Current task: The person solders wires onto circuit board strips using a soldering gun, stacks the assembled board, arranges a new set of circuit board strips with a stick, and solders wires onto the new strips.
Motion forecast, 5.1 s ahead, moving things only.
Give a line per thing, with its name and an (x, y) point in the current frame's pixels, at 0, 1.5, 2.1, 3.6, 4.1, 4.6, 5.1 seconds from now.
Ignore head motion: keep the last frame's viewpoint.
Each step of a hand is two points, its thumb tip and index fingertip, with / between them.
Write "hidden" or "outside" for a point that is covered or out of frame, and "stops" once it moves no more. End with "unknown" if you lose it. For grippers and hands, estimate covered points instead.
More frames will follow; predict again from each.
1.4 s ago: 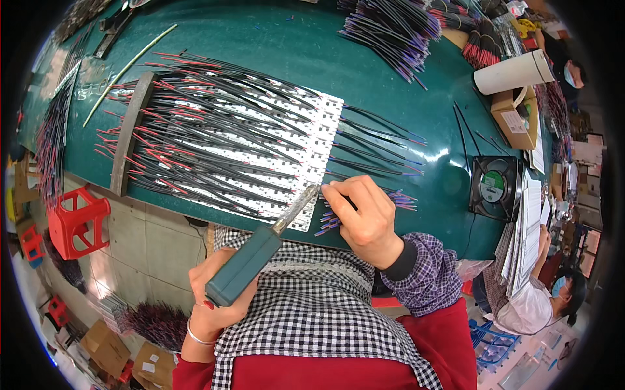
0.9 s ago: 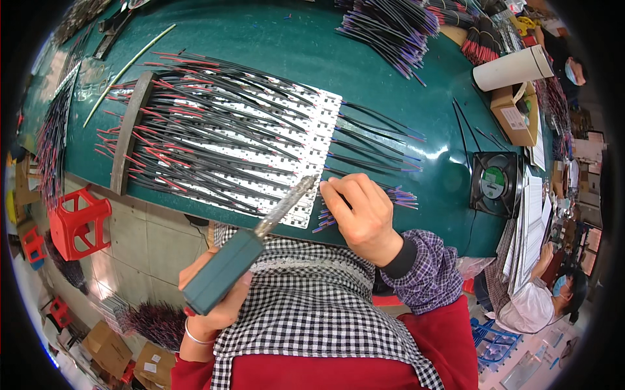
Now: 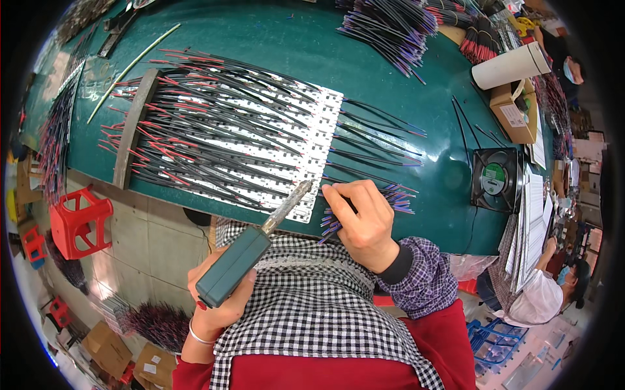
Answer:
green soldering gun: (244, 255) (240, 257) (249, 254) (233, 258) (231, 262) (245, 264) (247, 264)
handful of black wires with purple tips: (375, 206) (374, 206) (373, 207) (372, 209) (369, 219) stops
left hand: (248, 278)/(243, 261) (245, 272)/(241, 262) (247, 273)/(245, 260) (239, 280)/(236, 268) (239, 282)/(233, 267) (247, 281)/(243, 268) (245, 285)/(240, 273)
right hand: (334, 206)/(330, 187) (333, 209)/(326, 190) (331, 209)/(327, 190) (329, 212)/(326, 192) (333, 217)/(323, 188) (332, 224)/(323, 202) (327, 221)/(322, 203)

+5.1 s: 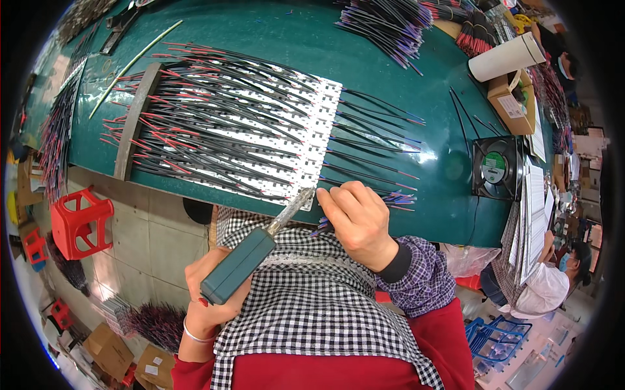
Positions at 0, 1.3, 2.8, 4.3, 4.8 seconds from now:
green soldering gun: (248, 255) (238, 256) (243, 263) (248, 270) (157, 262)
left hand: (246, 277)/(241, 265) (239, 277)/(236, 266) (242, 282)/(240, 268) (246, 290)/(241, 279) (191, 283)/(179, 259)
right hand: (329, 210)/(324, 192) (329, 212)/(324, 193) (335, 222)/(320, 203) (326, 223)/(319, 206) (324, 222)/(317, 205)

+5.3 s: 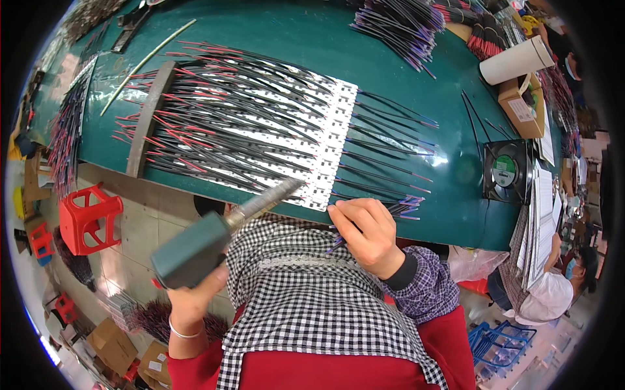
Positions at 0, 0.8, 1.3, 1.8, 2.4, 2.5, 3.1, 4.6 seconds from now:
green soldering gun: (203, 244) (259, 267) (124, 179) (116, 138) (117, 123) stops
long pale stick: (143, 62) (143, 62) (143, 62) (143, 62) (143, 62) (153, 60) (121, 110) (262, 240)
handful of black wires with purple tips: (381, 218) (380, 220) (379, 220) (380, 222) (380, 224) (383, 224) (437, 202) (348, 215)
left hand: (224, 274)/(205, 238) (250, 285)/(246, 272) (139, 208)/(147, 191) (111, 146)/(129, 153) (106, 106)/(100, 110) (119, 96)/(113, 94) (122, 202)/(123, 190) (237, 284)/(248, 283)
right hand: (339, 227)/(336, 209) (337, 227)/(333, 208) (341, 226)/(336, 210) (348, 229)/(337, 212) (346, 228)/(337, 215) (347, 227)/(337, 214) (414, 178)/(411, 154) (322, 202)/(316, 183)

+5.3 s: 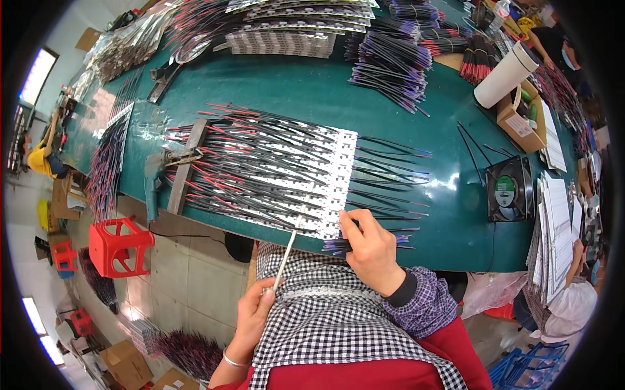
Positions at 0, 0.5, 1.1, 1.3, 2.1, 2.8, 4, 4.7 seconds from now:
green soldering gun: (158, 164) (158, 164) (158, 164) (158, 164) (158, 164) (158, 164) (160, 174) (166, 181)
long pale stick: (287, 253) (286, 220) (370, 185) (371, 184) (258, 187) (289, 146) (278, 164) (278, 164)
handful of black wires with purple tips: (365, 244) (364, 247) (373, 299) (412, 248) (387, 141) (383, 176) (378, 133) (377, 154)
left hand: (272, 291)/(280, 282) (275, 244)/(277, 245) (331, 255)/(339, 219) (332, 259)/(341, 222) (223, 259)/(225, 233) (267, 207)/(263, 185) (158, 206)/(146, 199) (171, 220)/(171, 189)
right hand: (353, 234)/(343, 214) (348, 236)/(342, 216) (361, 289)/(355, 272) (399, 246)/(399, 203) (371, 135)/(360, 115) (368, 171)/(359, 146) (362, 137)/(357, 122) (364, 156)/(349, 134)

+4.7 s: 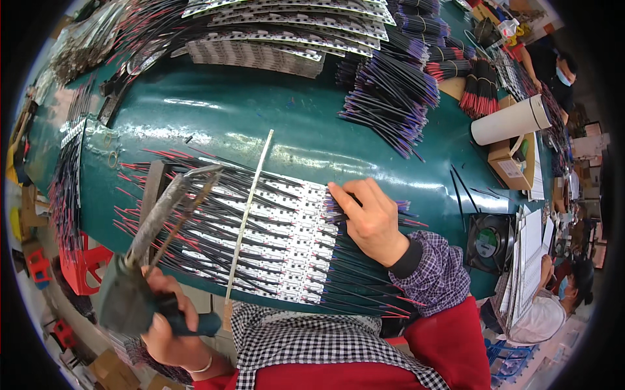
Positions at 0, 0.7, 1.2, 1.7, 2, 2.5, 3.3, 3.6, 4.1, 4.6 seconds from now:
green soldering gun: (137, 283) (268, 250) (272, 247) (273, 252) (275, 248) (195, 247) (270, 254) (270, 255) (270, 254) (243, 264)
left hand: (154, 316)/(138, 262) (280, 277)/(269, 262) (282, 272)/(270, 265) (280, 278)/(267, 269) (282, 273)/(270, 267) (228, 286)/(198, 245) (281, 282)/(271, 265) (282, 282)/(272, 268) (280, 281)/(272, 268) (264, 291)/(245, 262)
right hand: (349, 206)/(335, 185) (341, 212)/(334, 194) (339, 210)/(334, 194) (339, 210)/(334, 194) (339, 210)/(334, 194) (340, 210)/(335, 194) (341, 209)/(335, 196) (338, 209)/(334, 196) (340, 210)/(336, 199) (346, 215)/(332, 187)

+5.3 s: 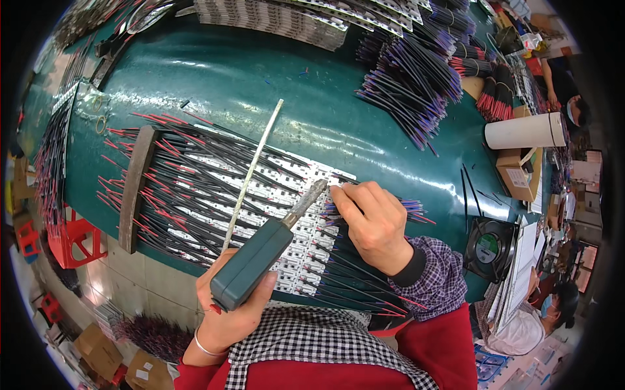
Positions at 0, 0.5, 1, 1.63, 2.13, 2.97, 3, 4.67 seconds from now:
green soldering gun: (260, 253) (267, 254) (255, 259) (271, 260) (199, 264) (256, 266) (257, 265) (261, 267)
left hand: (271, 278)/(262, 260) (272, 277)/(261, 266) (265, 281)/(258, 268) (272, 280)/(262, 272) (233, 295)/(204, 253) (268, 289)/(259, 275) stops
right hand: (349, 206)/(337, 190) (345, 210)/(337, 190) (344, 208)/(338, 190) (342, 210)/(337, 193) (346, 214)/(337, 193) (342, 219)/(334, 198) (342, 220)/(335, 199) (344, 220)/(332, 202)

